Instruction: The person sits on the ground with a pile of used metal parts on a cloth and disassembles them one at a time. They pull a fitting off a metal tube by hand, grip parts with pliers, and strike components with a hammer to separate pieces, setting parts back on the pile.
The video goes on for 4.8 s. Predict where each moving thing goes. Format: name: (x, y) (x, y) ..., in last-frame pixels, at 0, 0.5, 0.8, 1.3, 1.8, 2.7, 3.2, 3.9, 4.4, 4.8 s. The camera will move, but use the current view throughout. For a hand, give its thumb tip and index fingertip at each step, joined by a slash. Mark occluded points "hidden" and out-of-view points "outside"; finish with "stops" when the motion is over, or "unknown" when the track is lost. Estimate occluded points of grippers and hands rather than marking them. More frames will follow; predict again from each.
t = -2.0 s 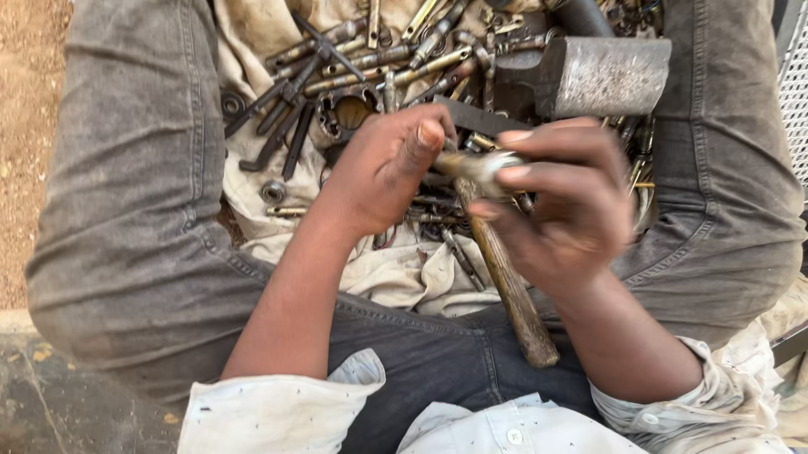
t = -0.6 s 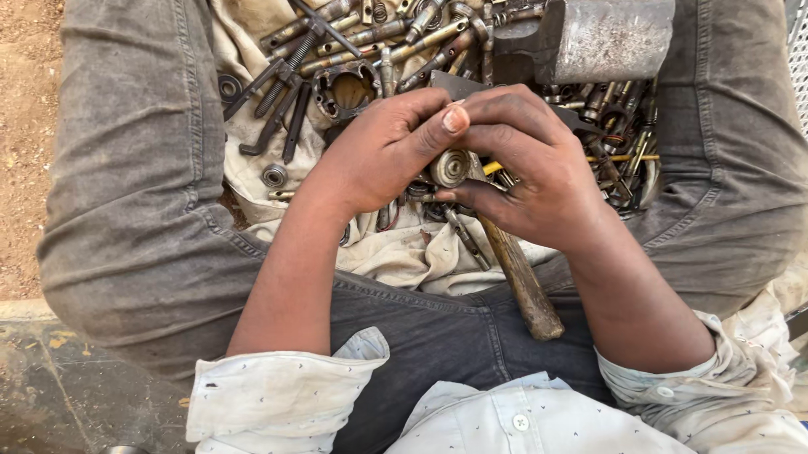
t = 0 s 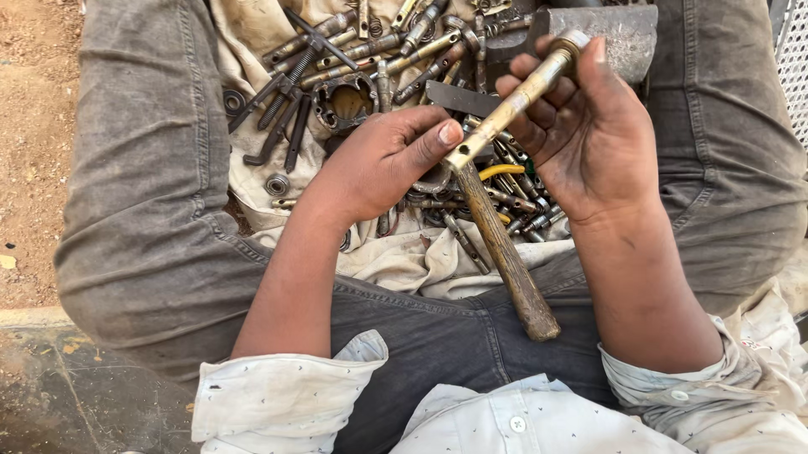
brass-coloured metal tube with holes and a bearing on the end: (518, 101) (532, 145) (492, 158) (404, 147) (396, 141) (353, 174) (325, 174) (343, 182) (350, 185) (355, 183)
yellow-handled long-nose pliers: (501, 177) (501, 177) (501, 177) (501, 177) (499, 194) (633, 143) (467, 209) (458, 203) (460, 207) (461, 213)
left hand: (459, 133)/(454, 156) (491, 276)/(474, 216) (471, 124)/(473, 107) (367, 65)/(398, 101) (332, 68)/(381, 85) (277, 104)/(345, 102) (217, 117)/(300, 132) (278, 102)/(332, 150) (287, 104)/(333, 135) (296, 101)/(341, 135)
right hand: (607, 44)/(551, 49) (602, 53)/(519, 57) (575, 102)/(513, 59) (518, 169)/(509, 162) (508, 195)/(512, 160) (597, 182)/(584, 162) (464, 234)/(465, 206) (468, 207)/(465, 189) (470, 215)/(480, 198) (454, 224)/(476, 206)

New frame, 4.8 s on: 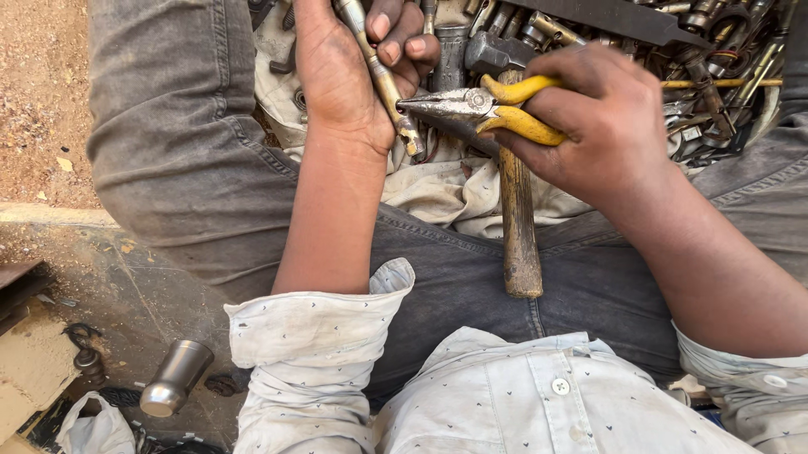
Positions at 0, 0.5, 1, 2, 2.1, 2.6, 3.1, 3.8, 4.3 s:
brass-coloured metal tube with holes and a bearing on the end: (377, 69) (372, 75) (379, 69) (398, 65) (403, 69) (423, 57) (424, 73) (419, 66) (409, 62)
yellow-handled long-nose pliers: (499, 106) (497, 97) (512, 85) (513, 94) (517, 96) (528, 81) (506, 115) (526, 86) (510, 80)
left hand: outside outside/(358, 27) outside/(373, 25) outside outside/(401, 9) outside/(428, 2) outside/(435, 34) outside/(425, 15) outside/(412, 13)
right hand: (495, 129)/(524, 105) (497, 133)/(508, 102) (515, 135)/(519, 97) (521, 143)/(539, 107) (518, 141)/(545, 107) (501, 132)/(546, 85) (516, 123)/(535, 169) (537, 135)/(555, 90) (536, 125)/(539, 85)

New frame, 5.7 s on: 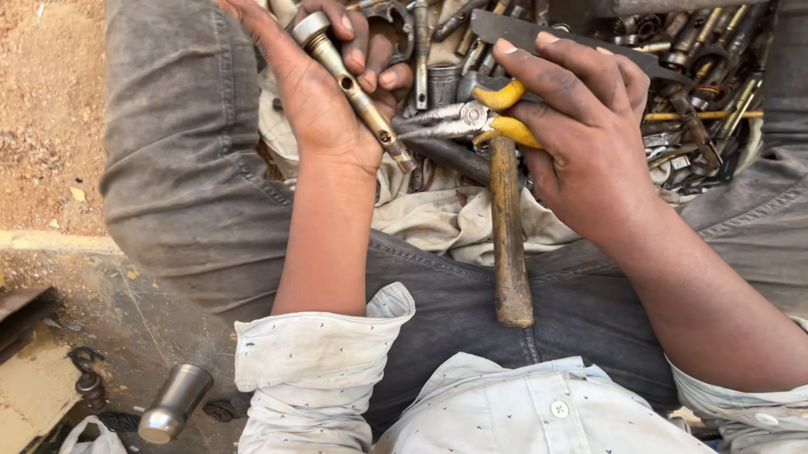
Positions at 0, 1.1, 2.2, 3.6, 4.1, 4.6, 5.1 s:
brass-coloured metal tube with holes and a bearing on the end: (356, 96) (366, 97) (381, 98) (372, 106) (385, 96) (393, 94) (393, 97)
yellow-handled long-nose pliers: (492, 116) (482, 158) (478, 132) (473, 198) (480, 163) (529, 101) (524, 116)
left hand: outside/(335, 38) (252, 8)/(346, 40) (313, 15)/(353, 51) (308, 6)/(360, 48) (296, 1)/(357, 46) (335, 20)/(365, 51) unknown
right hand: (524, 138)/(511, 119) (475, 195)/(493, 169) (490, 173)/(487, 130) (507, 168)/(528, 240) (472, 195)/(474, 188) (588, 140)/(553, 105) (558, 157)/(549, 125)

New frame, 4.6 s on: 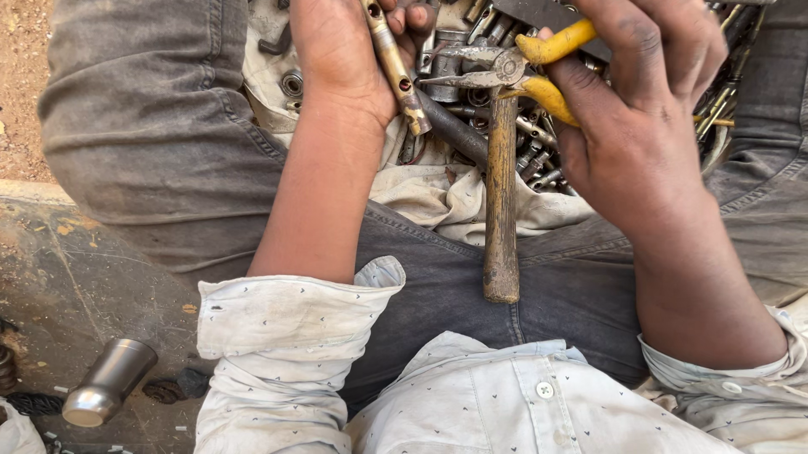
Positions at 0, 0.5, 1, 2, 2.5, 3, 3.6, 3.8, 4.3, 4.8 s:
brass-coloured metal tube with holes and a bearing on the end: (388, 47) (388, 49) (388, 52) (411, 72) (444, 89) (475, 114) (467, 106) (472, 106) (475, 100) (477, 96)
yellow-handled long-nose pliers: (530, 71) (527, 84) (523, 80) (531, 81) (548, 77) (583, 26) (654, 31) (651, 51) (610, 85) (596, 84)
right hand: (580, 118)/(555, 77) (555, 130)/(551, 96) (577, 114)/(564, 75) (536, 144)/(561, 90) (551, 157)/(571, 105) outside (758, 29)/outside (747, 61)/outside (667, 126)/(712, 47) (647, 142)/(693, 48)

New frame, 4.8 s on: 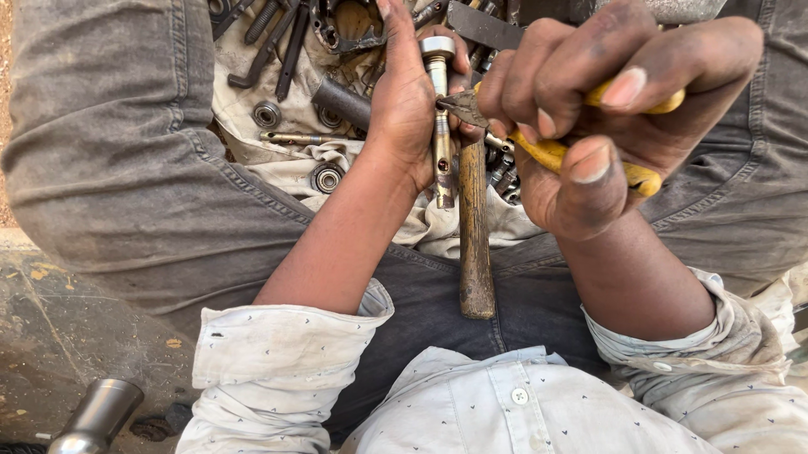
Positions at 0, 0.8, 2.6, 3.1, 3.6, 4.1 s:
brass-coloured metal tube with holes and a bearing on the end: (442, 120) (440, 114) (423, 121) (430, 128) (418, 113) (402, 97)
yellow-handled long-nose pliers: (537, 124) (543, 129) (481, 63) (495, 70) (531, 61) (573, 50)
left hand: (373, 7)/(454, 67) outside/(452, 59) (429, 15)/(443, 48) (443, 30)/(453, 66) (412, 16)/(434, 58) outside/(401, 35)
right hand: (587, 175)/(617, 91) (559, 171)/(590, 101) (523, 44)/(516, 83) (541, 114)/(557, 126) (571, 88)/(579, 116) (641, 50)/(599, 104)

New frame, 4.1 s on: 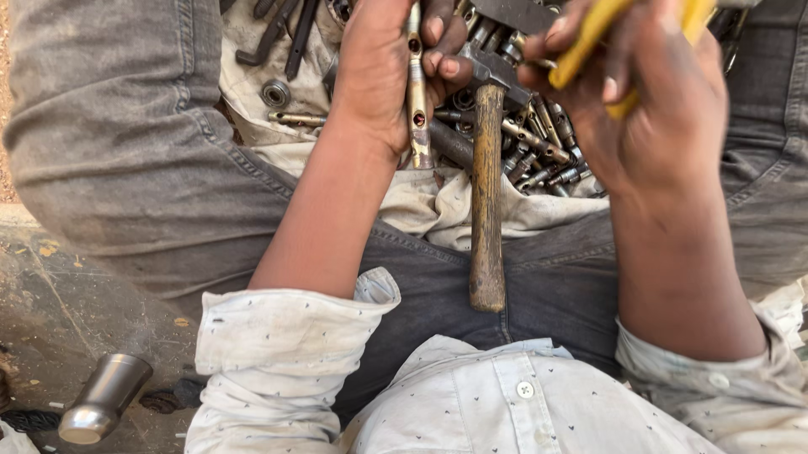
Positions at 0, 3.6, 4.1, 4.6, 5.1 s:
brass-coloured metal tube with holes and a bearing on the end: (417, 78) hidden (357, 33) (386, 47) (472, 97)
yellow-handled long-nose pliers: (606, 32) (494, 119) (450, 175) (439, 187) (507, 204)
right hand: (681, 33)/(629, 91) (502, 157)/(509, 130) (486, 155)/(506, 209) (470, 160)/(496, 215) (555, 193)/(556, 243)

